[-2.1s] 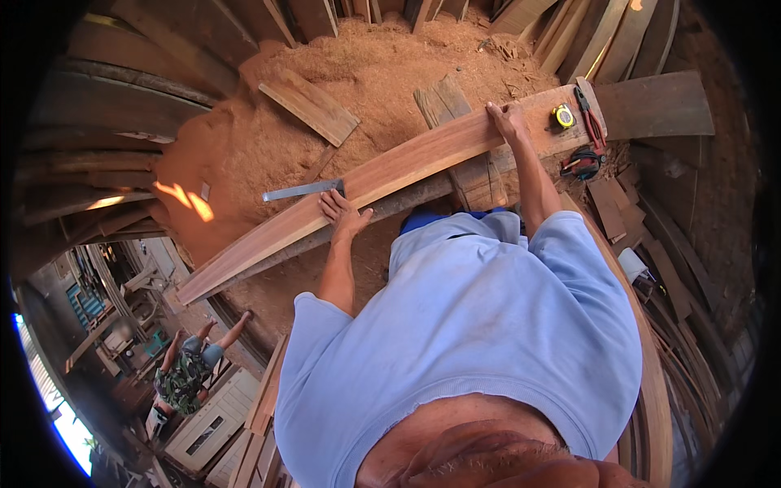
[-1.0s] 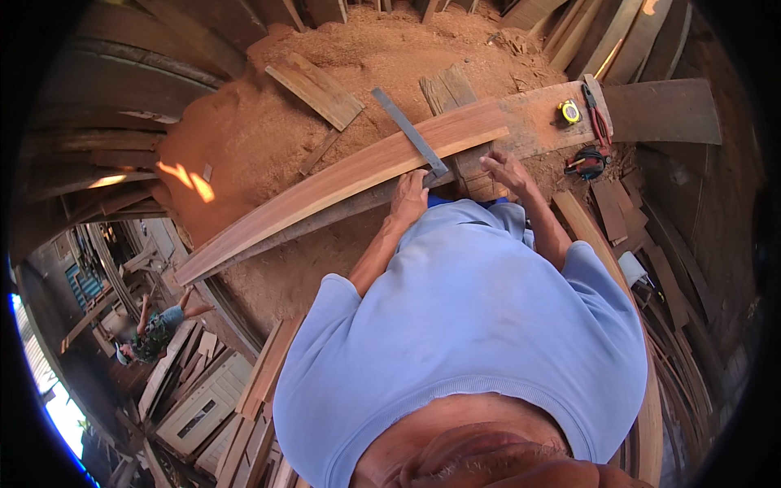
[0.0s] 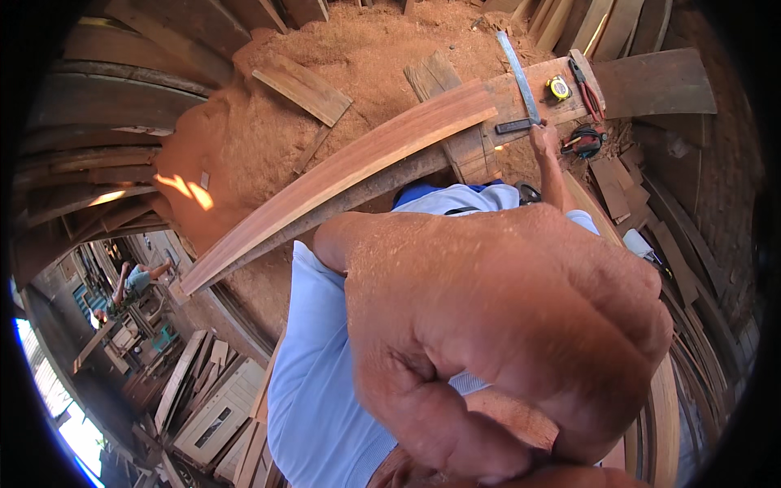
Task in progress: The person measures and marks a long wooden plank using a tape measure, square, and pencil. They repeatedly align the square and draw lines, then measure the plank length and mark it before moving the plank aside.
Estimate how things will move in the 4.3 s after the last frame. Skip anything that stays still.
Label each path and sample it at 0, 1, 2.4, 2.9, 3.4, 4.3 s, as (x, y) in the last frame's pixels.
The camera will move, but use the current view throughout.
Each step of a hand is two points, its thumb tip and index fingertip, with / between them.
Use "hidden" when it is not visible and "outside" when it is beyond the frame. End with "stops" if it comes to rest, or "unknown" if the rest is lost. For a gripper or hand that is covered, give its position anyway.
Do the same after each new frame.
long reddish wooden plank: (339, 168) (339, 168) (339, 168) (285, 206) (274, 224) (275, 212)
left hand: (482, 445)/(540, 428) (401, 173)/(406, 129) (406, 167)/(423, 128) (390, 183)/(374, 154) (368, 186)/(350, 159) (376, 184)/(352, 151)
right hand: (533, 124)/(540, 119) (518, 208)/(517, 210) (495, 200)/(501, 200) (463, 105)/(468, 89) (413, 140)/(409, 130) (433, 124)/(436, 116)

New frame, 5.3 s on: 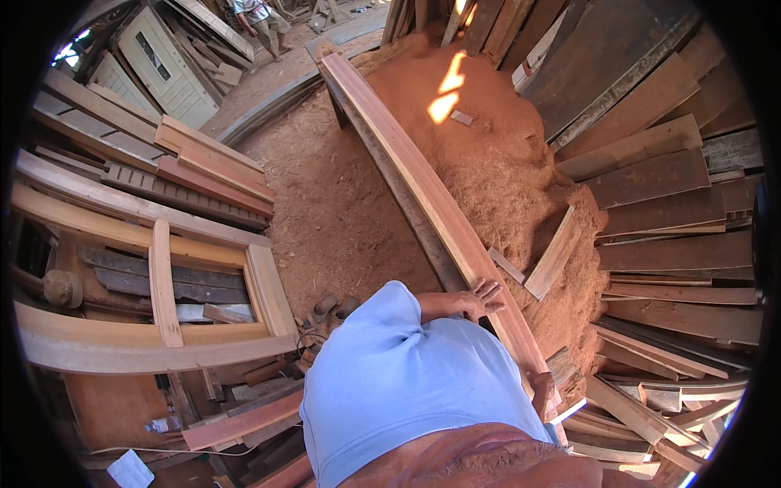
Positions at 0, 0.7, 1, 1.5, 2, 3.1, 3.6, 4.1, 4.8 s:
long reddish wooden plank: (458, 228) (458, 234) (477, 261) (478, 256) (484, 266) stops
left hand: (477, 331)/(503, 305) (472, 327)/(501, 305) (468, 326)/(499, 303) (466, 314)/(503, 306) (465, 306)/(498, 303) (476, 299)/(500, 304) (476, 301)/(501, 303) (493, 332)/(527, 336) (502, 363)/(531, 365)
right hand: (532, 378)/(536, 380) (525, 377)/(536, 385) (522, 373)/(535, 379) (521, 372)/(534, 381) (509, 362)/(524, 372) (513, 362)/(520, 367) (512, 365)/(525, 372) (490, 378)/(493, 390) (422, 400)/(412, 400)

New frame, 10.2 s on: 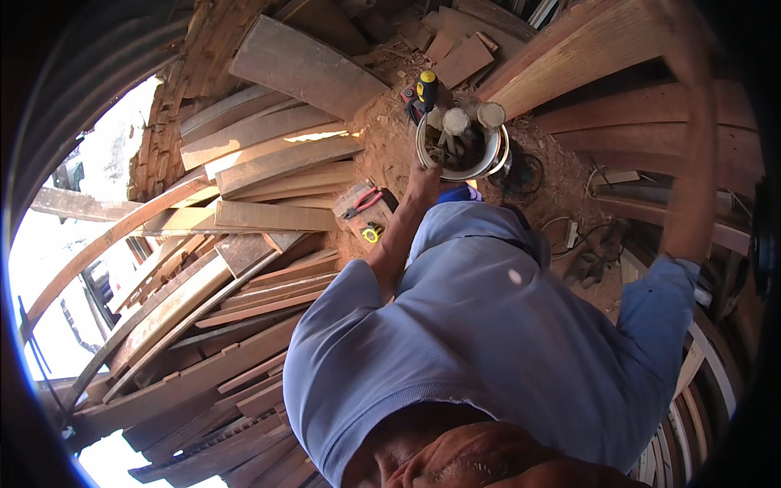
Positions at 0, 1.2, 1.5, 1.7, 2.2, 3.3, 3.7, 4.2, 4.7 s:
white bucket of hand tools: (461, 140) (495, 221) (493, 216) (496, 213) (495, 215) (495, 208) stops
left hand: (444, 164)/(436, 142) (473, 230)/(471, 195) (474, 225)/(471, 192) (471, 226)/(471, 195) (476, 223)/(477, 190) (478, 222)/(471, 191) (476, 223)/(469, 189) stops

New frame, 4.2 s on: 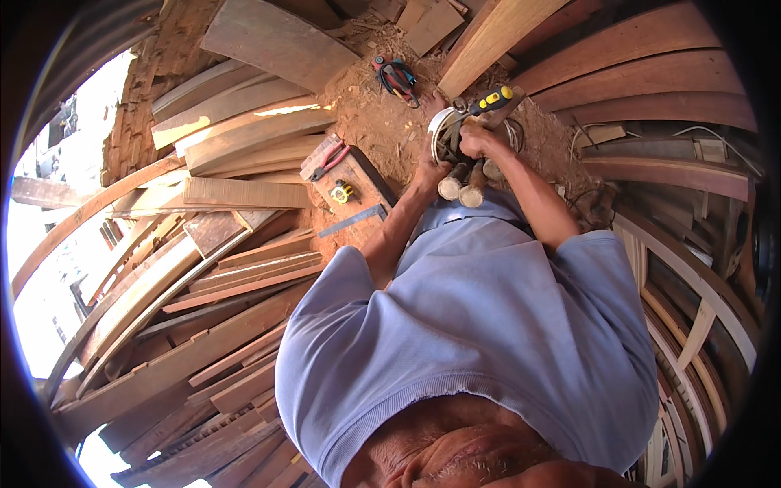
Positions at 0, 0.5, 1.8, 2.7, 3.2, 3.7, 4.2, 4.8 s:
white bucket of hand tools: (469, 137) (471, 137) (426, 18) outside outside stops
black carpenter pencil: hidden hidden hidden hidden hidden hidden (601, 60) (425, 180)
left hand: (449, 166)/(438, 129) (450, 167)/(437, 128) (401, 34)/(420, 35) outside outside (398, 40)/(398, 39) (352, 214)/(328, 219) (400, 259)/(373, 274)
right hand: (466, 145)/(464, 143) (487, 142)/(487, 140) unknown

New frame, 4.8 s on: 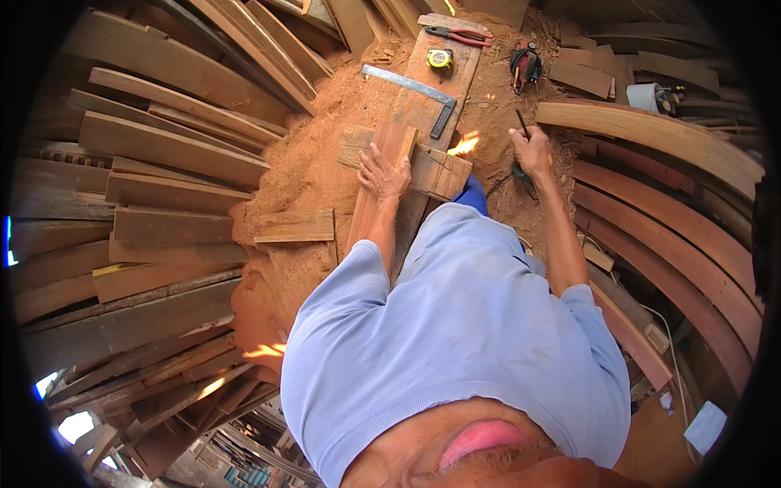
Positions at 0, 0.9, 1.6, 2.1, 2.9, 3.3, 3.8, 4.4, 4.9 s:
metal try square with black handle: (417, 87) (427, 92) (376, 134) (375, 129) (374, 128) (374, 128) (372, 127) (365, 124) (365, 126)
black carpenter pencil: (524, 126) (473, 103) (432, 144) (436, 140) (436, 139) (434, 140) (438, 114) (392, 120) (407, 122)
left hand: (403, 160)/(368, 147) (413, 166)/(374, 146) (427, 176)/(400, 138) (424, 169)/(410, 139) stops
right hand: (512, 131)/(522, 135) (463, 116)/(467, 116) (422, 157)/(424, 157) (422, 152)/(427, 153) (421, 152)/(424, 150) (420, 152)/(422, 150) (433, 124)/(434, 123) (389, 123)/(386, 119) (402, 122)/(403, 122)

